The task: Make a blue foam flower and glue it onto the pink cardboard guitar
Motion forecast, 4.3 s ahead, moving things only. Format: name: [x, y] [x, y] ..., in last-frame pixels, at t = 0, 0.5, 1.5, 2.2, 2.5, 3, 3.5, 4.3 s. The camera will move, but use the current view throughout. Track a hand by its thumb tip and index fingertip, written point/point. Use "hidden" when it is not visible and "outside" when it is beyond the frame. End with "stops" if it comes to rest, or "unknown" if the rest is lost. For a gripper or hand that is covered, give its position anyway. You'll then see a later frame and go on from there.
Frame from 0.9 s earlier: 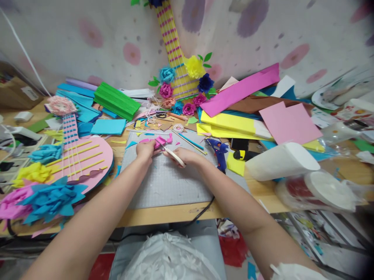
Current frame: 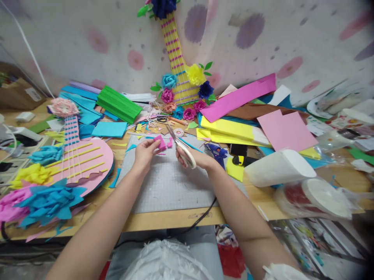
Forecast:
white-handled scissors: [181, 147] [181, 153] [178, 156] [174, 155] stops
right hand: [175, 150]/[177, 158] [176, 162]/[184, 157] [173, 163]/[182, 160] [168, 163]/[177, 159] stops

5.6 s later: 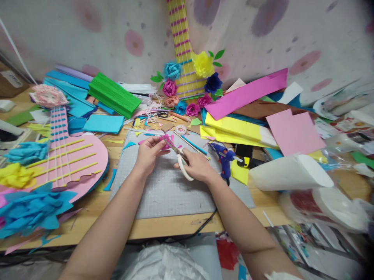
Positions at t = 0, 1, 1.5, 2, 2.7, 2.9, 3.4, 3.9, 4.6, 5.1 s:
white-handled scissors: [179, 156] [179, 155] [179, 155] [194, 144] [202, 141] [201, 141] [196, 141] [181, 156] stops
small folded pink paper piece: [164, 142] [166, 142] [166, 144] [180, 157] [181, 147] [180, 145] [173, 138] [167, 136] stops
left hand: [168, 141]/[164, 140] [167, 142]/[163, 140] [167, 143]/[162, 142] [186, 157]/[179, 155] [188, 149]/[182, 150] [185, 148]/[178, 148] [176, 139]/[172, 141] [169, 138]/[166, 139] stops
right hand: [173, 165]/[181, 160] [173, 163]/[181, 161] [175, 163]/[183, 163] [182, 154]/[187, 152] [187, 144]/[193, 145] [186, 145]/[192, 145] [185, 147]/[190, 147] [175, 166]/[180, 161] [178, 162]/[183, 163] [180, 163]/[183, 164]

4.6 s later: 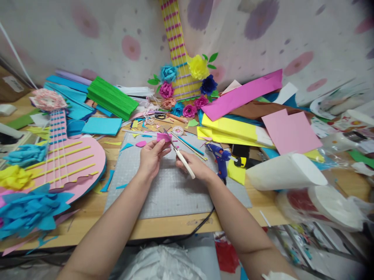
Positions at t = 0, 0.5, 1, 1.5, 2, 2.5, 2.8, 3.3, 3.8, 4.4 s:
white-handled scissors: [179, 156] [179, 156] [179, 156] [178, 156] [178, 156] [185, 150] [184, 155] [182, 156] [182, 156] [186, 153]
small folded pink paper piece: [164, 138] [164, 139] [163, 138] [162, 138] [162, 140] [164, 141] [168, 144] stops
left hand: [167, 140]/[164, 141] [166, 140]/[164, 141] [165, 140]/[163, 141] [164, 139]/[161, 141] [163, 138]/[160, 141] [167, 138]/[163, 141] [170, 142]/[167, 143] [170, 146]/[166, 146] stops
right hand: [174, 163]/[179, 164] [176, 164]/[179, 164] [173, 163]/[180, 165] [174, 163]/[180, 166] [174, 164]/[181, 166] [181, 158]/[186, 161] [180, 164]/[183, 159] [177, 166]/[185, 161] [179, 164]/[187, 161] [181, 161]/[187, 159]

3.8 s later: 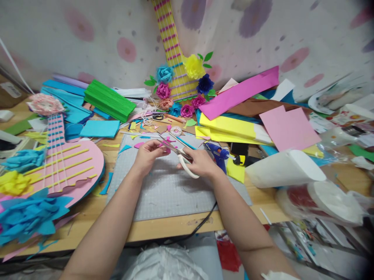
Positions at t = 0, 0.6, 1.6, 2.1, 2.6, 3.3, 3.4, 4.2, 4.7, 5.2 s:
white-handled scissors: [180, 156] [185, 153] [181, 156] [180, 156] [184, 154] [185, 147] [186, 146] [188, 148] [182, 159] [181, 159]
small folded pink paper piece: [165, 147] [166, 147] [165, 149] [165, 147] [164, 147] [170, 158] [171, 158] [171, 150] [163, 150] [161, 150]
left hand: [167, 148]/[164, 147] [168, 148]/[165, 148] [167, 149]/[163, 148] [167, 148]/[164, 148] [166, 148]/[164, 147] [174, 159]/[169, 158] [176, 162]/[170, 160] [173, 149]/[171, 150] [165, 152]/[160, 150] [165, 151]/[161, 150]
right hand: [178, 164]/[185, 161] [180, 161]/[186, 159] [179, 162]/[187, 162] [176, 165]/[184, 161] [181, 161]/[187, 160] [173, 160]/[178, 154] [172, 160]/[179, 153] [178, 157]/[184, 154] [177, 171]/[184, 162] [178, 167]/[187, 163]

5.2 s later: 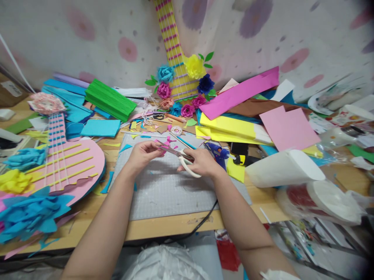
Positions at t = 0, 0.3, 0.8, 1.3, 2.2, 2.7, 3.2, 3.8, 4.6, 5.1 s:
white-handled scissors: [181, 158] [181, 158] [186, 153] [175, 154] [172, 154] [173, 154] [173, 154] [180, 156] stops
small folded pink paper piece: [162, 149] [161, 150] [163, 149] [161, 141] [161, 143] [159, 142] [159, 142] [162, 145] stops
left hand: [166, 151]/[162, 150] [165, 151]/[163, 149] [165, 151]/[162, 151] [163, 141]/[161, 142] [162, 140]/[164, 141] [161, 140]/[162, 140] [160, 140]/[158, 141] [165, 146]/[161, 146] [166, 150]/[163, 147] [164, 151]/[161, 149]
right hand: [179, 167]/[187, 163] [179, 165]/[188, 163] [182, 159]/[189, 159] [168, 160]/[177, 157] [168, 160]/[175, 157] [168, 160]/[176, 159] [169, 160]/[178, 162] [176, 163]/[182, 159] [175, 165]/[183, 160] [177, 163]/[186, 163]

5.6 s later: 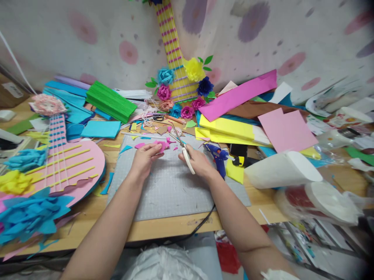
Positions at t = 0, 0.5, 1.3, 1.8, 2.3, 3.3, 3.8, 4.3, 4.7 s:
white-handled scissors: [184, 150] [182, 150] [185, 148] [185, 146] [181, 153] [178, 158] [180, 155] [177, 159] [177, 160]
small folded pink paper piece: [161, 145] [155, 145] [135, 144] [138, 141] hidden hidden hidden hidden hidden
pink paper petal: [140, 145] [140, 145] [140, 145] [142, 146] [152, 142] [159, 147] [158, 150] stops
left hand: [164, 145]/[162, 146] [157, 142]/[157, 144] [139, 147]/[135, 145] [141, 147]/[142, 143] [160, 144]/[151, 136] [163, 155]/[153, 144] [161, 155]/[149, 145] [161, 156]/[151, 145] [163, 158]/[153, 146]
right hand: [179, 155]/[182, 154] [176, 152]/[179, 154] [179, 148]/[183, 154] [178, 148]/[182, 152] [174, 159]/[180, 157] [174, 168]/[181, 160] [176, 161]/[182, 156] [173, 166]/[178, 156] [173, 167]/[180, 159]

